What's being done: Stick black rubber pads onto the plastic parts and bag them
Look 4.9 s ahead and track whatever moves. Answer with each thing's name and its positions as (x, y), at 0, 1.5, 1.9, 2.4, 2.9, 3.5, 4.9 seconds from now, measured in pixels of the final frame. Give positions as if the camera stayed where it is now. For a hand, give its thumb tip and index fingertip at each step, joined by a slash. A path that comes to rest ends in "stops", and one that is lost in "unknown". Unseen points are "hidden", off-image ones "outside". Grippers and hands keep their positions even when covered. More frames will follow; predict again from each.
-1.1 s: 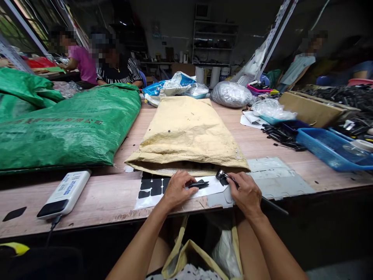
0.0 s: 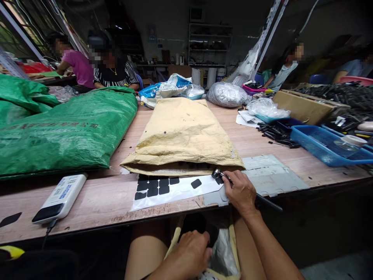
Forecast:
small metal hammer with black handle: (247, 191) (247, 190) (243, 193) (228, 203) (230, 204) (249, 193) hidden
left hand: (209, 252)/(209, 248) (194, 186)/(195, 183) (193, 188)/(195, 183) (193, 186)/(196, 184) (193, 186)/(196, 183) (191, 188)/(193, 183) (190, 177)/(191, 176)
right hand: (226, 177)/(225, 173) (226, 177)/(224, 173) (226, 178)/(221, 172) (208, 189)/(202, 180) (211, 187)/(205, 180) (227, 176)/(226, 173) unknown

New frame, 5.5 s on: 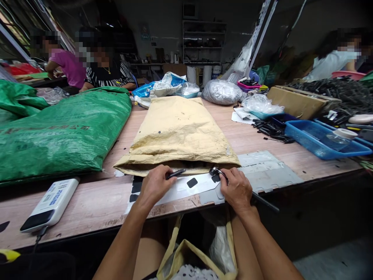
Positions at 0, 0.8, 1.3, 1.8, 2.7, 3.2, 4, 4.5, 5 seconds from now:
small metal hammer with black handle: (244, 190) (226, 199) (223, 199) (233, 195) (243, 189) (243, 189) (242, 189) (244, 190) (238, 192)
black plastic part: (175, 174) (189, 183) (190, 183) (191, 183) (212, 234) hidden hidden hidden hidden
black plastic part: hidden hidden hidden hidden hidden hidden hidden (181, 177) (187, 184)
left hand: (175, 178)/(173, 176) (190, 187)/(189, 184) (190, 188)/(189, 184) (188, 187)/(188, 184) (207, 240)/(208, 235) (206, 244)/(203, 245) (177, 158)/(174, 158) (182, 181)/(180, 178) (188, 187)/(188, 183)
right hand: (223, 175)/(221, 171) (208, 183)/(204, 175) (203, 183)/(198, 176) (214, 178)/(210, 172) (222, 174)/(221, 170) (222, 174)/(221, 170) (222, 174)/(220, 170) (222, 174)/(221, 170) (220, 176)/(216, 170)

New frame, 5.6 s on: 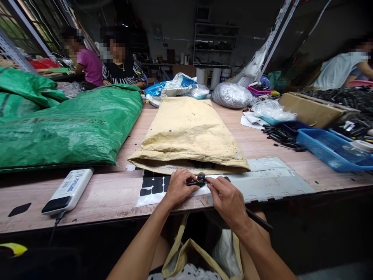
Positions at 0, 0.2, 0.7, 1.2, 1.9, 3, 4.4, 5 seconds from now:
small metal hammer with black handle: (234, 202) (237, 200) (252, 193) stops
left hand: (198, 187)/(196, 183) (198, 187)/(197, 183) (197, 187)/(197, 183) (198, 182)/(198, 182) (198, 182)/(200, 180) (198, 180)/(198, 186) (198, 178)/(193, 190) (199, 181)/(194, 191)
right hand: (210, 184)/(205, 178) (215, 182)/(210, 175) (228, 177)/(226, 174) (229, 177)/(227, 173) (205, 182)/(203, 181) (201, 186)/(204, 188) (226, 205)/(224, 202) (200, 190)/(202, 188)

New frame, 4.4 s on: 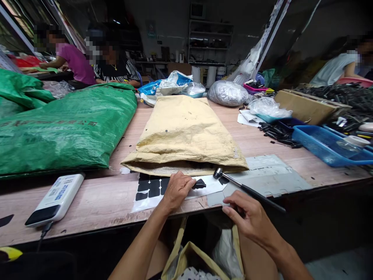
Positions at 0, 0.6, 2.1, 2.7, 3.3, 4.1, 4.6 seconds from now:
left hand: (195, 180)/(190, 192) (197, 182)/(192, 193) (196, 186)/(197, 187) (196, 186)/(197, 184) (194, 186)/(198, 184) stops
right hand: (224, 206)/(222, 203) (197, 192)/(199, 189) (199, 189)/(201, 194) (201, 192)/(204, 189) (202, 189)/(205, 193) (199, 190)/(201, 190) (198, 188)/(201, 193)

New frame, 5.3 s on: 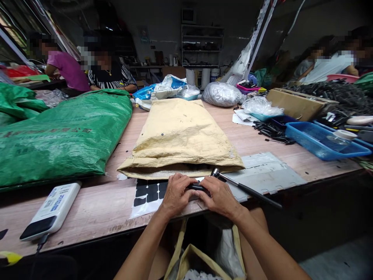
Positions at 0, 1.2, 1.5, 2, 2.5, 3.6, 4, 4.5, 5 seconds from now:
right hand: (196, 191)/(199, 190) (260, 200)/(262, 207) (264, 205)/(265, 210) (274, 209)/(275, 213) unknown

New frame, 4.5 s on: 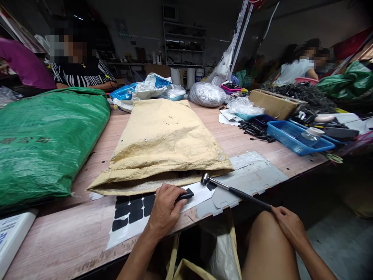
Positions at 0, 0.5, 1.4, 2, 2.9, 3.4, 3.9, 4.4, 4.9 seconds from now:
open yellow woven sack with white lining: (203, 253) (203, 253) (203, 253) (198, 255) (197, 268) (200, 264) (207, 272) (201, 262) (201, 262)
left hand: (185, 199)/(187, 194) (185, 199)/(188, 194) (188, 202)/(190, 198) (193, 257)/(186, 245) outside outside (203, 262)/(206, 255) (189, 167)/(187, 163) (192, 181)/(191, 178)
right hand: (271, 205)/(275, 217) (274, 206)/(277, 217) (270, 209)/(273, 217) (268, 212)/(274, 224) (235, 249)/(233, 264) (237, 243)/(239, 253) (251, 251)/(259, 257) (248, 210)/(246, 201) (237, 194)/(237, 188)

